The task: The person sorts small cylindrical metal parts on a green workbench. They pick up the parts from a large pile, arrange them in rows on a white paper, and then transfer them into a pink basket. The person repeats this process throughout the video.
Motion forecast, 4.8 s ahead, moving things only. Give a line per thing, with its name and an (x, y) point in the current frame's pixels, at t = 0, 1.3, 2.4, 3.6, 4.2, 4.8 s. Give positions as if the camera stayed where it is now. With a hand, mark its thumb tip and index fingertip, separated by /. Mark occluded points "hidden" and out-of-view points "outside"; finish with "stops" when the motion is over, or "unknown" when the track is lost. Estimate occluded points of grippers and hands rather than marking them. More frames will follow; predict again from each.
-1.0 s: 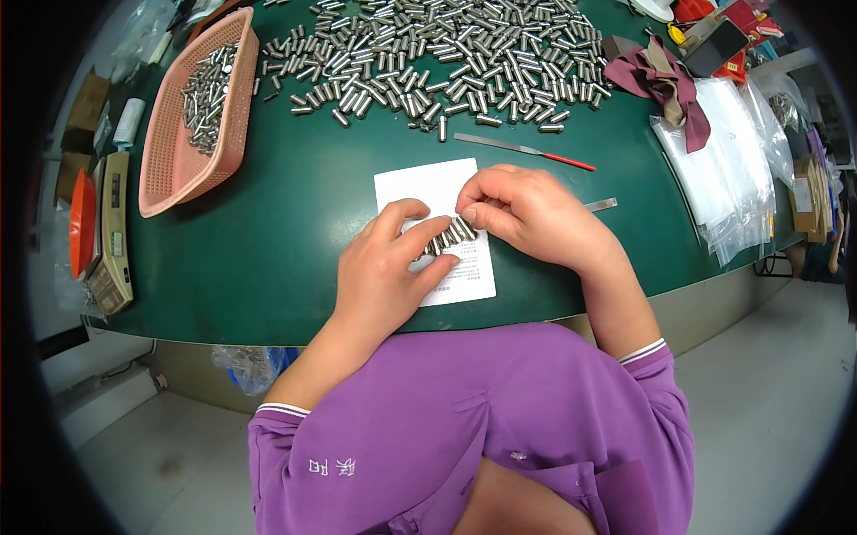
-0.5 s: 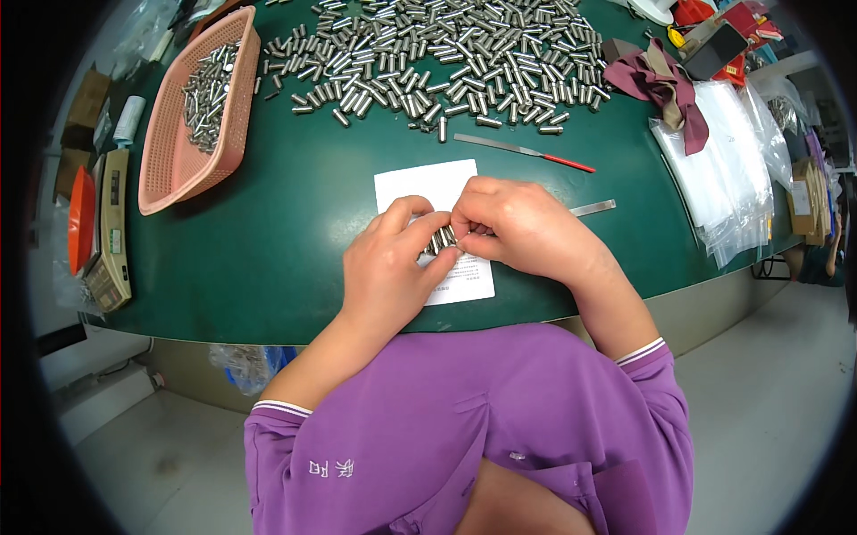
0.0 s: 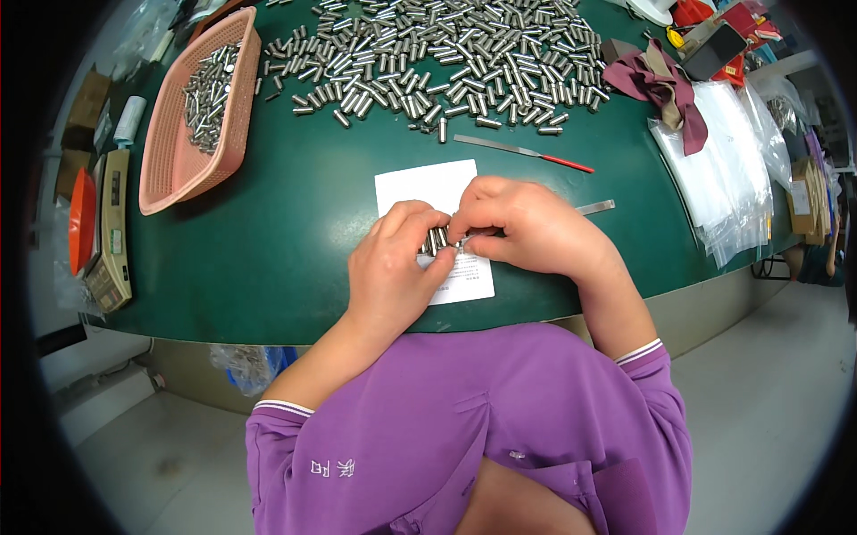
row of small metal cylinders: (447, 239) (448, 235) (433, 239) (425, 239) (438, 235) (448, 229)
left hand: (443, 249)/(439, 224) (448, 250)/(445, 226) (406, 270)/(397, 219) (397, 267)/(395, 218) (417, 267)/(419, 216) (439, 273)/(423, 185)
right hand: (473, 242)/(468, 234) (481, 259)/(472, 245) (472, 253)/(455, 215) (462, 251)/(446, 218) (483, 243)/(469, 201) (491, 237)/(475, 195)

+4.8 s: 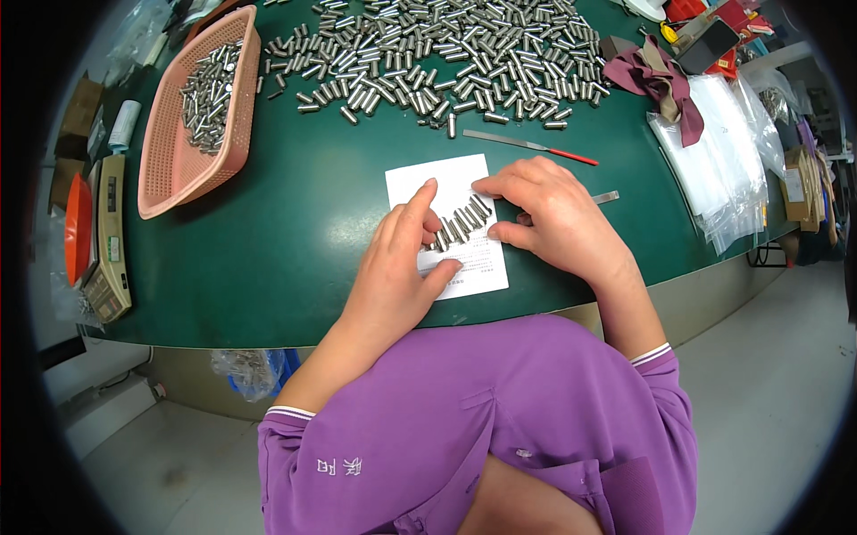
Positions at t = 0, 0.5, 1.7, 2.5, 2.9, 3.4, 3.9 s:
row of small metal cylinders: (459, 223) (462, 223) (438, 233) (442, 246) (445, 251) (424, 250) (450, 235)
left hand: (451, 268)/(434, 180) (456, 264)/(427, 170) (433, 250)/(433, 216) (439, 258)/(437, 239) (434, 265)/(438, 221) (419, 262)/(431, 222) (436, 258)/(434, 218)
right hand: (501, 230)/(485, 189) (505, 224)/(487, 184) (468, 248)/(459, 215) (463, 257)/(462, 235) (462, 265)/(453, 242) (446, 268)/(446, 250) (461, 248)/(463, 227)

